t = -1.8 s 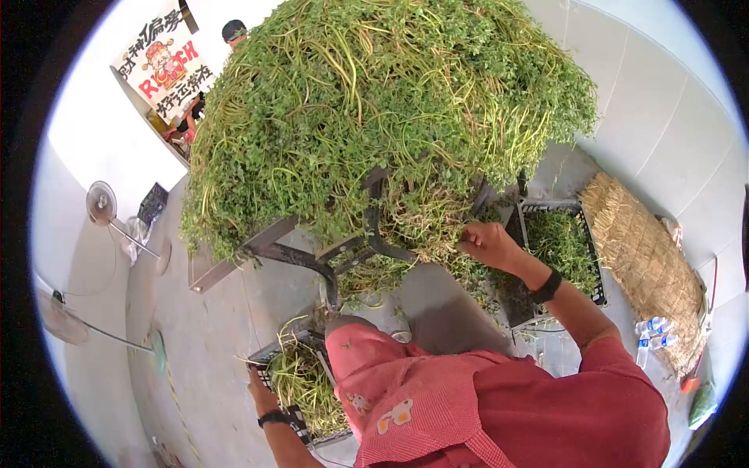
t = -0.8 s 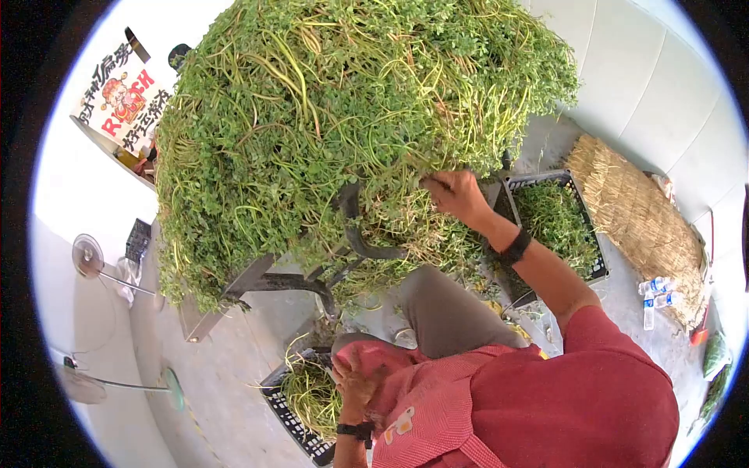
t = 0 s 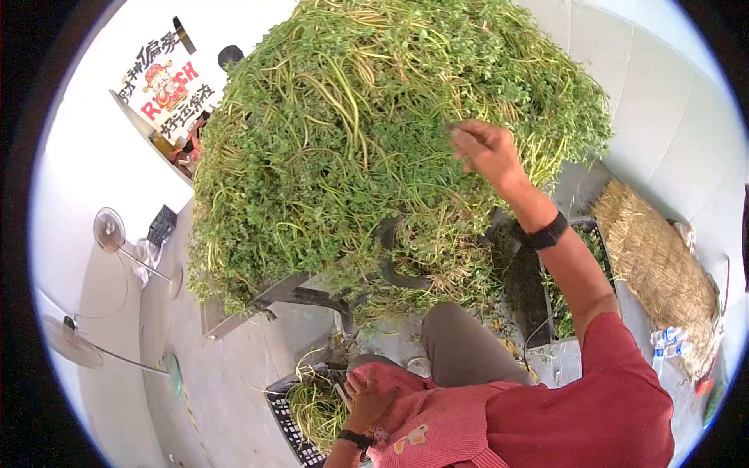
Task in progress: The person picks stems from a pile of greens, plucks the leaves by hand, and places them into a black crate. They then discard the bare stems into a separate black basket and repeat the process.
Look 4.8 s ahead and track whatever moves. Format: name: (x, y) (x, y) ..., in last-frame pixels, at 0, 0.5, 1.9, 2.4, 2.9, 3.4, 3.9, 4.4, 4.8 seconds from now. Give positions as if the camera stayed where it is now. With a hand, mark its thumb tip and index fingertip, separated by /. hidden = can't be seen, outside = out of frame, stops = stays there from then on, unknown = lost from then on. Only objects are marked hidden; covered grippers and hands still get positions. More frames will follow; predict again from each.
bunch of leafy green stems: (344, 96) (341, 88) (402, 89) (434, 106) (422, 293) (377, 364) (398, 369) stops
left hand: (397, 394)/(369, 371) (398, 393)/(369, 369) (399, 394)/(370, 371) (389, 389)/(356, 366) (410, 391)/(363, 361) (399, 373)/(406, 364) (417, 376)/(416, 375) (406, 381)/(423, 378) (391, 379)/(423, 380)
right hand: (456, 133)/(452, 133) (343, 113)/(359, 113) (465, 118)/(455, 133) (499, 135)/(480, 147) (496, 314)/(492, 298) (416, 331)/(405, 302) (387, 373)/(388, 361) (411, 354)/(396, 352) (402, 349)/(385, 333)

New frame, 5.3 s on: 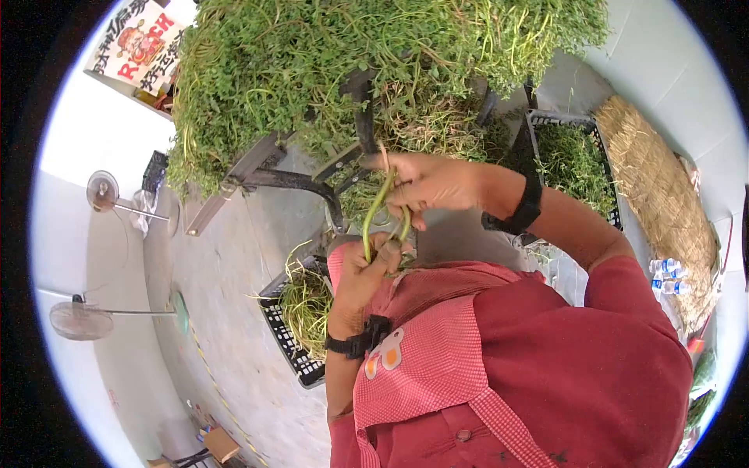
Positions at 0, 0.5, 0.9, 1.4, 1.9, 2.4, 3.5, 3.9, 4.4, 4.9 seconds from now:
bunch of leafy green stems: (384, 242) (402, 267) (381, 240) (375, 222) (376, 231) (355, 246) (353, 245) (353, 241) (363, 236) (375, 233)
left hand: (393, 243)/(405, 247) (419, 274)/(424, 269) (390, 227)/(400, 226) (393, 201)/(400, 193) (395, 213)/(398, 220) (342, 216)/(350, 210) (300, 228)/(318, 211) (309, 224)/(332, 205) (325, 221)/(353, 209) (352, 215)/(371, 210)
right hand: (390, 202)/(369, 171) (443, 253)/(425, 253) (450, 177)/(425, 167) (400, 150)/(386, 162) (391, 230)/(377, 220) (396, 198)/(401, 187) (392, 232)/(383, 236) (380, 230)/(380, 241) (381, 239)/(380, 232) (392, 216)/(394, 223)

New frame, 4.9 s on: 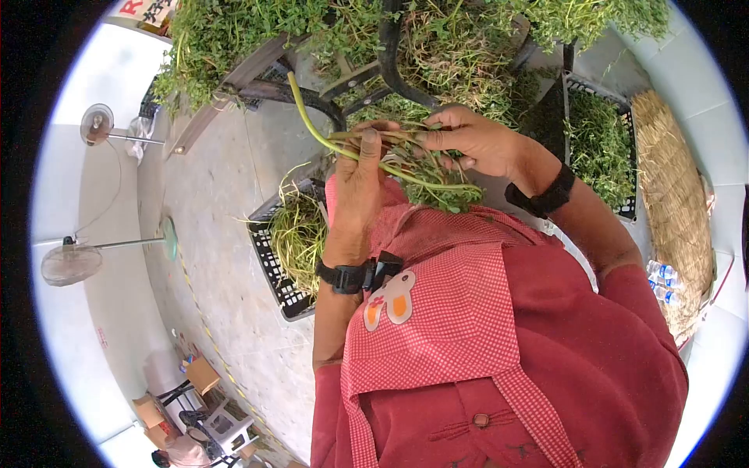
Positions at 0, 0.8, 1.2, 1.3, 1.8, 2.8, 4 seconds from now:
left hand: (368, 130)/(391, 128) (377, 131)/(392, 132) (374, 133)/(390, 134) (362, 131)/(381, 123) (363, 128)/(375, 110) (370, 129)/(392, 129) (313, 119)/(339, 115)
right hand: (418, 138)/(416, 148) (416, 134)/(422, 121) (432, 78)/(441, 74) (449, 67)/(455, 72) (411, 172)/(409, 152) (415, 170)/(415, 150) (599, 111)/(613, 98)

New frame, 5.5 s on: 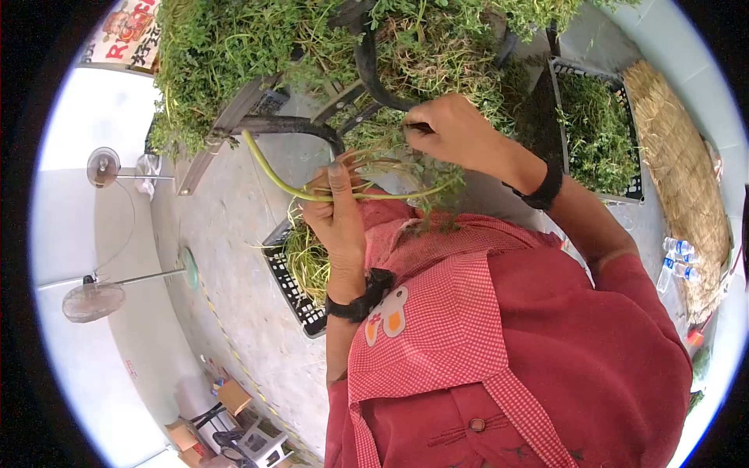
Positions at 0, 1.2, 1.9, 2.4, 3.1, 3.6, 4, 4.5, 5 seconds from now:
bunch of leafy green stems: (369, 181) (375, 189) (366, 185) (377, 189) (375, 195) (371, 190) (377, 189) (370, 202) (310, 219)
left hand: (335, 165)/(351, 158) (321, 167)/(344, 165) (327, 167)/(348, 162) (319, 164)/(339, 160) (315, 169)/(337, 163) (305, 172)/(334, 167) (340, 172)/(355, 168) (290, 177)/(316, 172) (268, 205)/(286, 208)
right hand: (414, 133)/(415, 126) (452, 103)/(445, 110) (414, 170)/(419, 156) (471, 85)/(458, 84) (433, 161)/(431, 148) (426, 132)/(422, 138) (418, 142)/(428, 138) (423, 147)/(433, 163) (482, 149)/(468, 167)

